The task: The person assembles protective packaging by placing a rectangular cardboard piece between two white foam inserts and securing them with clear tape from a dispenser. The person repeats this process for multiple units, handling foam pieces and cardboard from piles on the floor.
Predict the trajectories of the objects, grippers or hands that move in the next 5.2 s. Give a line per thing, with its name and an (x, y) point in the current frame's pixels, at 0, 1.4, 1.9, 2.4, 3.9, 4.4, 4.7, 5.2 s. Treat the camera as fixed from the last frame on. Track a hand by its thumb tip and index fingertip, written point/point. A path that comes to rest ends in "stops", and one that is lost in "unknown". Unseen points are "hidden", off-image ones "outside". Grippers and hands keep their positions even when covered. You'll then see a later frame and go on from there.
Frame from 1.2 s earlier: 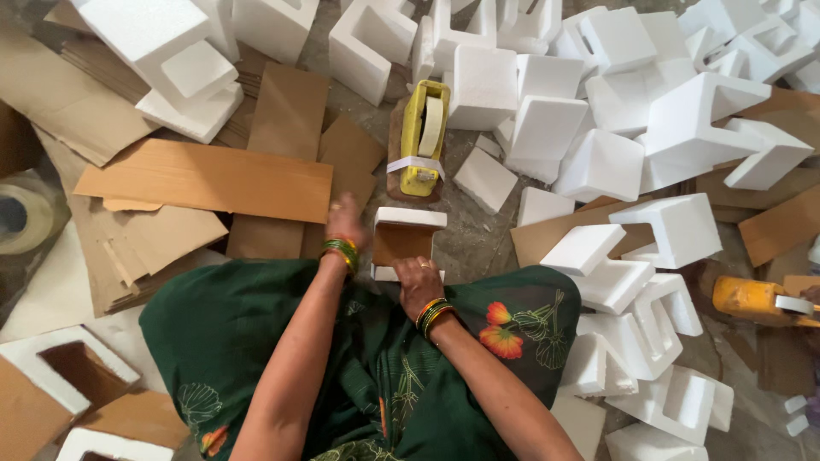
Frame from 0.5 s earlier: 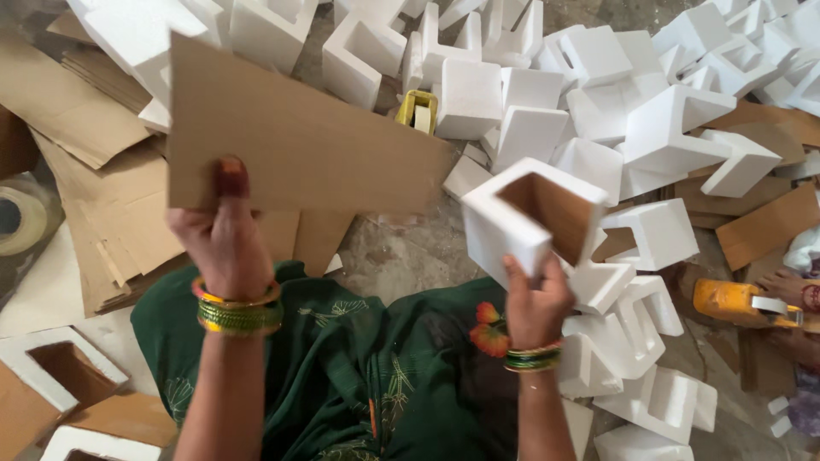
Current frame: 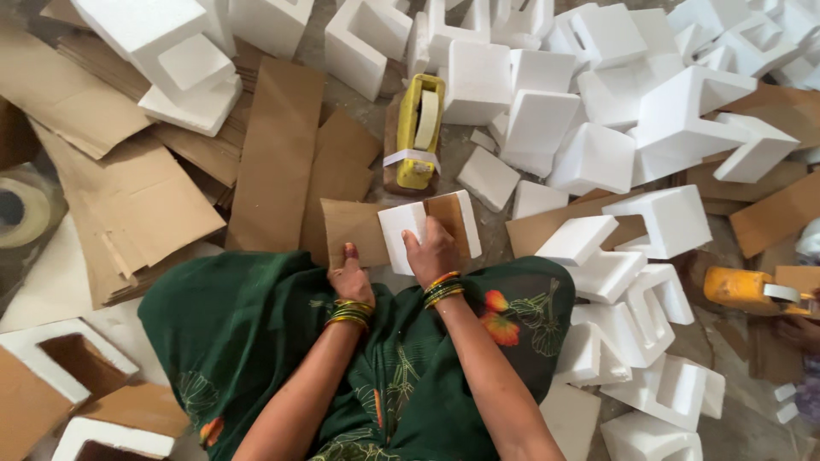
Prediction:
white U-shaped foam insert with cardboard lining: (429, 233) (423, 260) (421, 261) (409, 230) stops
long rectangular brown cardboard strip: (366, 233) (432, 217) (431, 216) hidden (391, 279) stops
left hand: (349, 244)/(350, 245) (398, 275)/(397, 272) (398, 277)/(397, 273) (395, 246)/(393, 245) (406, 207)/(414, 195) (410, 209)/(414, 196) (410, 211)/(414, 198) (422, 217)/(413, 195)
right hand: (402, 231)/(422, 229) (460, 223)/(452, 220) (444, 214)/(450, 215) (415, 218)/(414, 193) (451, 183)/(448, 175) (421, 172)/(421, 173) (425, 242)/(423, 236) (433, 227)/(442, 210)

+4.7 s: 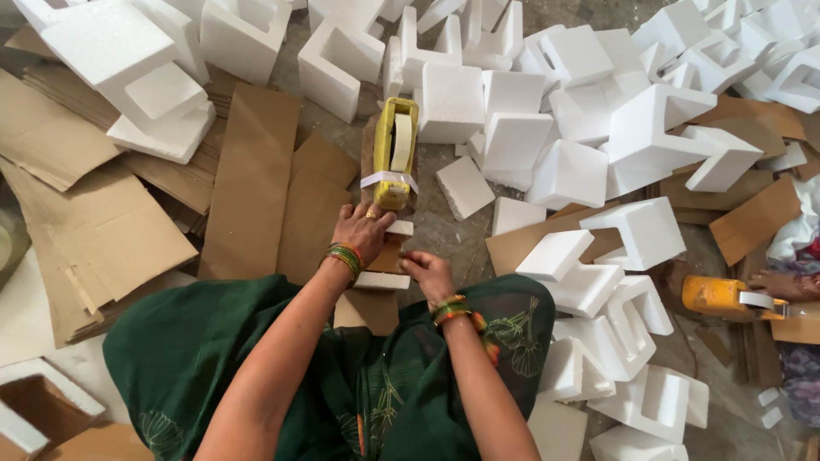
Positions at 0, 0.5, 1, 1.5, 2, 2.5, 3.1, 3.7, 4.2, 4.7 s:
white U-shaped foam insert with cardboard lining: (384, 255) (388, 254) (383, 253) (385, 258) (385, 259) (383, 270) (384, 280) (387, 282) (388, 267) (389, 260)
left hand: (388, 233)/(391, 219) (401, 238)/(390, 217) (388, 238)/(385, 216) (399, 240)/(388, 217) (398, 240)/(388, 217) (395, 254)/(383, 236) (392, 261)/(385, 239) (372, 256)/(379, 239) (363, 245)/(368, 223) (364, 238)/(371, 219)
right hand: (406, 263)/(404, 256) (414, 246)/(422, 229) (437, 226)/(438, 219) (406, 210)/(404, 214) (402, 197)/(400, 202) (395, 207)/(398, 219) (392, 227)/(395, 226) (409, 266)/(396, 244) (408, 244)/(406, 241) (411, 171)/(416, 179)

